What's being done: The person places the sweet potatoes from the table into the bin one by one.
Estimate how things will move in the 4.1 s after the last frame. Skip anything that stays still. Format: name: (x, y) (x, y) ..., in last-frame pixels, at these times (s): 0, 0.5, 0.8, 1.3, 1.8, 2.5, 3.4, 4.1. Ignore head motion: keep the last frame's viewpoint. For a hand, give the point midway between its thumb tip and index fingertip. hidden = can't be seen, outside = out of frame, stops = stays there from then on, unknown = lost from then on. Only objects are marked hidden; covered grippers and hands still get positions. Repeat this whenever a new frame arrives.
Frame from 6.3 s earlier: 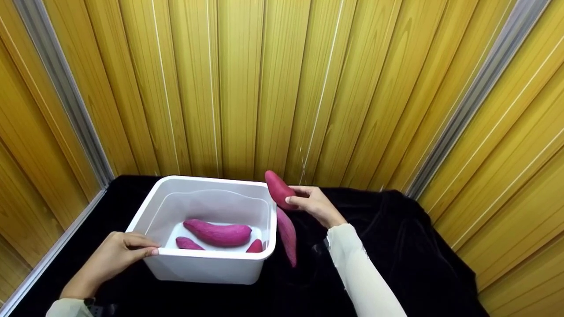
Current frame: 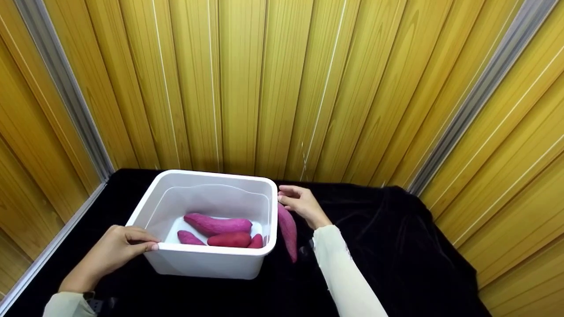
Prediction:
right hand: (283, 196) (290, 206) (294, 213) (299, 222) (301, 232) (297, 237) stops

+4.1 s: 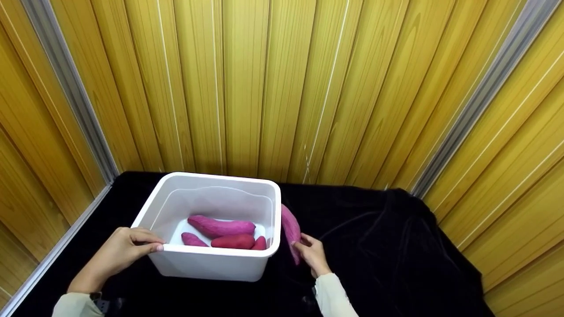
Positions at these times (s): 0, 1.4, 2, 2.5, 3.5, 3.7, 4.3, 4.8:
long curved purple sweet potato: (292, 230) (296, 223) (299, 217) (300, 209) (299, 198) (299, 196) (296, 191) (290, 190)
right hand: (302, 241) (309, 236) (312, 230) (314, 223) (313, 214) (313, 213) (310, 209) (306, 207)

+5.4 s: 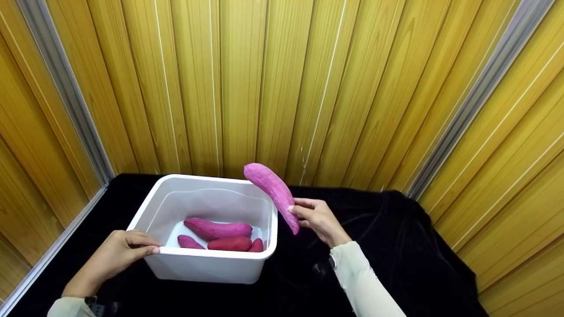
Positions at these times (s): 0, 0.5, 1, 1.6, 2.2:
long curved purple sweet potato: (278, 192) (269, 189) (259, 187) (245, 187) (240, 186)
right hand: (293, 207) (287, 205) (278, 203) (266, 202) (260, 201)

